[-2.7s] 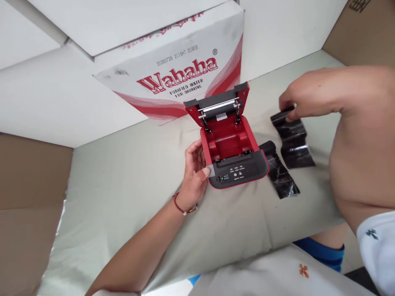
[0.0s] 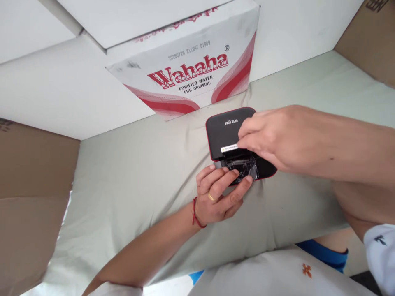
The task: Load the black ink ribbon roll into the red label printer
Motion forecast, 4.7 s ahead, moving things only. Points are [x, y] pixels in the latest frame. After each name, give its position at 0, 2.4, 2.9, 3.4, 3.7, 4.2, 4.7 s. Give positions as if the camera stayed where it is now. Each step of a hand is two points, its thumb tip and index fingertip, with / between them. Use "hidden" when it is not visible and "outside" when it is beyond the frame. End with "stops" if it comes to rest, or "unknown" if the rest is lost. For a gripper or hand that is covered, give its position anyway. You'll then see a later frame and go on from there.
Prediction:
black ink ribbon roll with short crinkled tail: hidden [240, 141] [272, 135] [272, 135] [272, 135] [272, 135] hidden
black ink ribbon roll with long glossy tail: hidden hidden hidden [290, 126] [290, 128] [266, 134] [237, 142]
left hand: [237, 189]/[255, 186] [216, 167]/[210, 134] [215, 165]/[209, 135] [215, 166]/[210, 135] [215, 166]/[210, 134] [215, 165]/[209, 135] [212, 173]/[205, 146]

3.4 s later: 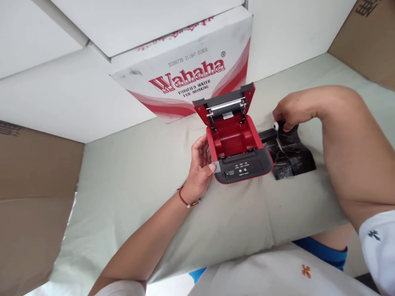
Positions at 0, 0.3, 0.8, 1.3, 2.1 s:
black ink ribbon roll with long glossy tail: [286, 126] [285, 128] [260, 135] [233, 142] [232, 141]
left hand: [213, 166]/[208, 136] [213, 166]/[208, 136] [213, 165]/[207, 136] [211, 172]/[203, 146] [235, 191]/[248, 183]
right hand: [284, 123]/[285, 126] [271, 121]/[283, 128] unknown

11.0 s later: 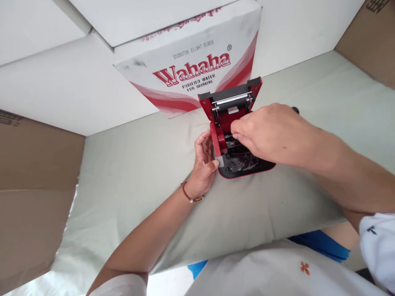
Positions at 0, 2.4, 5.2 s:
black ink ribbon roll with long glossy tail: [293, 112] [244, 141] [236, 138]
right hand: [243, 135]/[244, 144] [242, 143]/[238, 141] [245, 149]/[245, 159]

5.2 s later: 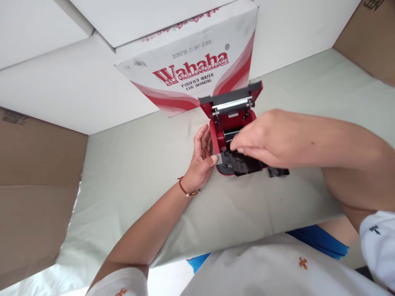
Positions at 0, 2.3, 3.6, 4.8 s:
black ink ribbon roll with short crinkled tail: hidden [243, 136] hidden [235, 138]
red and black label printer's hinged lid: [231, 103] [231, 103] [232, 125] [232, 98]
left hand: [217, 160]/[207, 126] [212, 162]/[203, 132] [232, 178]/[233, 168] [219, 159]/[207, 125]
right hand: [243, 146]/[243, 156] [246, 137]/[237, 136] [257, 138]/[258, 153] unknown

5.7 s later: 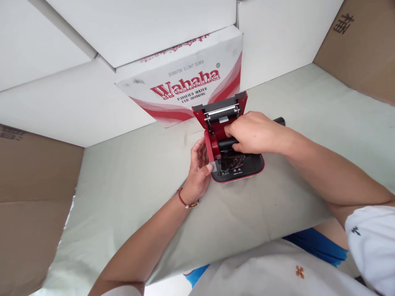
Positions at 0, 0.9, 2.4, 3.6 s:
black ink ribbon roll with short crinkled tail: [230, 144] [229, 141] [259, 137] hidden
left hand: [210, 165]/[205, 138] [210, 163]/[205, 140] [210, 164]/[206, 140] [207, 171]/[200, 148]
right hand: [238, 141]/[235, 141] [238, 141]/[230, 140] [265, 124]/[257, 121] unknown

